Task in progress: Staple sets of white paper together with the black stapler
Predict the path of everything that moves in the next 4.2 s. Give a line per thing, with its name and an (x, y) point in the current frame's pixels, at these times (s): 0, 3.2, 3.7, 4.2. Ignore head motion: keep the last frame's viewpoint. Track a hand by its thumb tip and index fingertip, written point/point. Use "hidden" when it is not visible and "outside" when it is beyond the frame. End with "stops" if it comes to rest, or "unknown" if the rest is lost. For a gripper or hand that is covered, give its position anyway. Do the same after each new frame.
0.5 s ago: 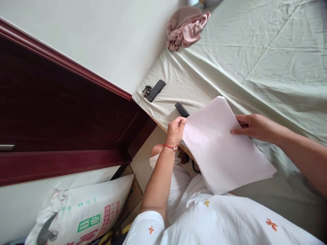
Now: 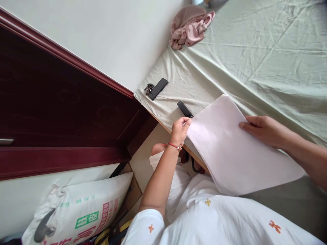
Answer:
stack of white paper: (236, 150) (237, 140) (235, 122) (227, 136)
left hand: (192, 119)/(190, 122) (185, 125)/(193, 114) (183, 124)/(186, 122) (199, 132)/(198, 133)
right hand: (237, 125)/(248, 132) (239, 114)/(245, 122) (252, 103)/(246, 107) (237, 119)/(241, 118)

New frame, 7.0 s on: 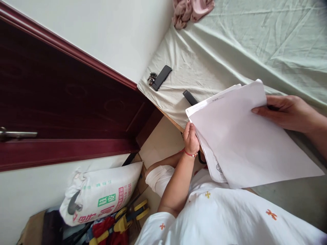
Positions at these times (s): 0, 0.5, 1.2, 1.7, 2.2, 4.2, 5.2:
stack of white paper: (245, 137) (243, 134) (244, 135) (244, 135) (244, 136) (239, 135) (237, 137)
right hand: (253, 112)/(245, 107) (254, 105)/(253, 106) (253, 106)/(249, 104) (253, 107)/(250, 105) (253, 106)/(252, 105) (251, 107)/(252, 110) (249, 111)/(254, 115)

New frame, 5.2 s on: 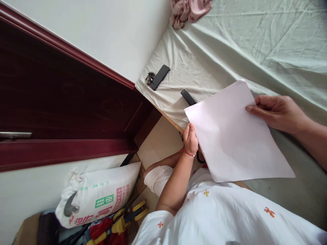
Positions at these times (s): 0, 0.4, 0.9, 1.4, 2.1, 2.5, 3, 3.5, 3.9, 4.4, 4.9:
stack of white paper: (234, 135) (234, 136) (235, 136) (234, 134) (236, 138) (241, 141) (241, 136) (238, 129) (245, 130) (240, 128) (239, 128)
left hand: (191, 124)/(198, 121) (191, 124)/(198, 125) (192, 123)/(200, 124) (194, 123)/(198, 127) (195, 118)/(196, 121) (200, 119)/(198, 123) (201, 115)/(199, 118) (199, 113)/(200, 114) (199, 113)/(200, 113) (200, 112)/(199, 114) (185, 113)/(184, 105)
right hand: (246, 109)/(250, 114) (246, 109)/(258, 115) (245, 109)/(257, 115) (246, 108)/(250, 107) (243, 113)/(243, 108) (244, 111)/(244, 110) (245, 106)/(250, 110) (249, 103)/(254, 112) (255, 103)/(255, 111) unknown

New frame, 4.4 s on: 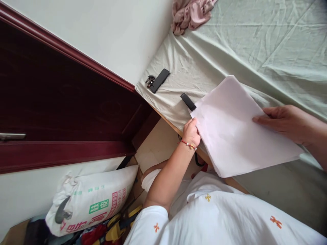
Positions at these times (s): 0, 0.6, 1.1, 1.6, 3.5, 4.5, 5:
stack of white paper: (238, 132) (238, 132) (238, 132) (239, 132) (245, 107) (245, 132) (243, 132)
left hand: (199, 116)/(198, 117) (185, 116)/(183, 108) (188, 117)/(197, 103) (190, 119)/(198, 106) (156, 189)/(158, 186) (208, 130)/(202, 128) (196, 128)/(191, 123)

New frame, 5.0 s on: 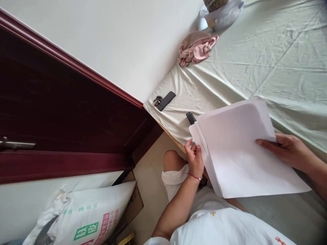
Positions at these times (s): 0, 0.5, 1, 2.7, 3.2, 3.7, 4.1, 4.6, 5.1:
stack of white paper: (243, 151) (246, 148) (240, 146) (238, 144) (241, 139) (239, 143) (240, 144) (237, 148) (236, 150)
left hand: (199, 145)/(194, 141) (200, 146)/(204, 145) (205, 144)/(203, 149) (200, 142)/(202, 148) (198, 142)/(201, 148) (200, 142)/(203, 147) stops
right hand: (258, 141)/(258, 144) (261, 143)/(265, 145) (258, 141)/(264, 142) (263, 138)/(264, 136) (267, 135)/(267, 132) (265, 137)/(265, 136) (265, 138)/(264, 136) (263, 136)/(264, 129) (262, 137)/(263, 136)

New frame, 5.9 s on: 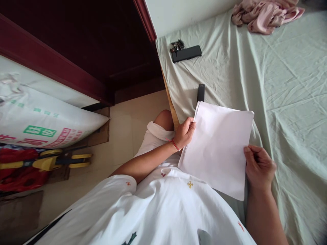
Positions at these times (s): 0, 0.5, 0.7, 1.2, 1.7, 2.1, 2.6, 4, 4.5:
stack of white paper: (217, 146) (222, 140) (226, 141) (227, 143) (225, 142) (230, 143) (225, 114) (245, 141) (241, 138)
left hand: (197, 122)/(194, 126) (197, 117)/(196, 121) (206, 127)/(208, 123) (212, 133)/(213, 129) (210, 124)/(213, 113) (218, 125)/(218, 119) (195, 102)/(196, 100) unknown
right hand: (244, 149)/(245, 147) (239, 152)/(240, 149) (246, 152)/(244, 146) (245, 153)/(242, 147) (245, 155)/(241, 149) (249, 153)/(245, 147) (253, 162)/(245, 156) (243, 155)/(251, 149) (237, 153)/(245, 144)

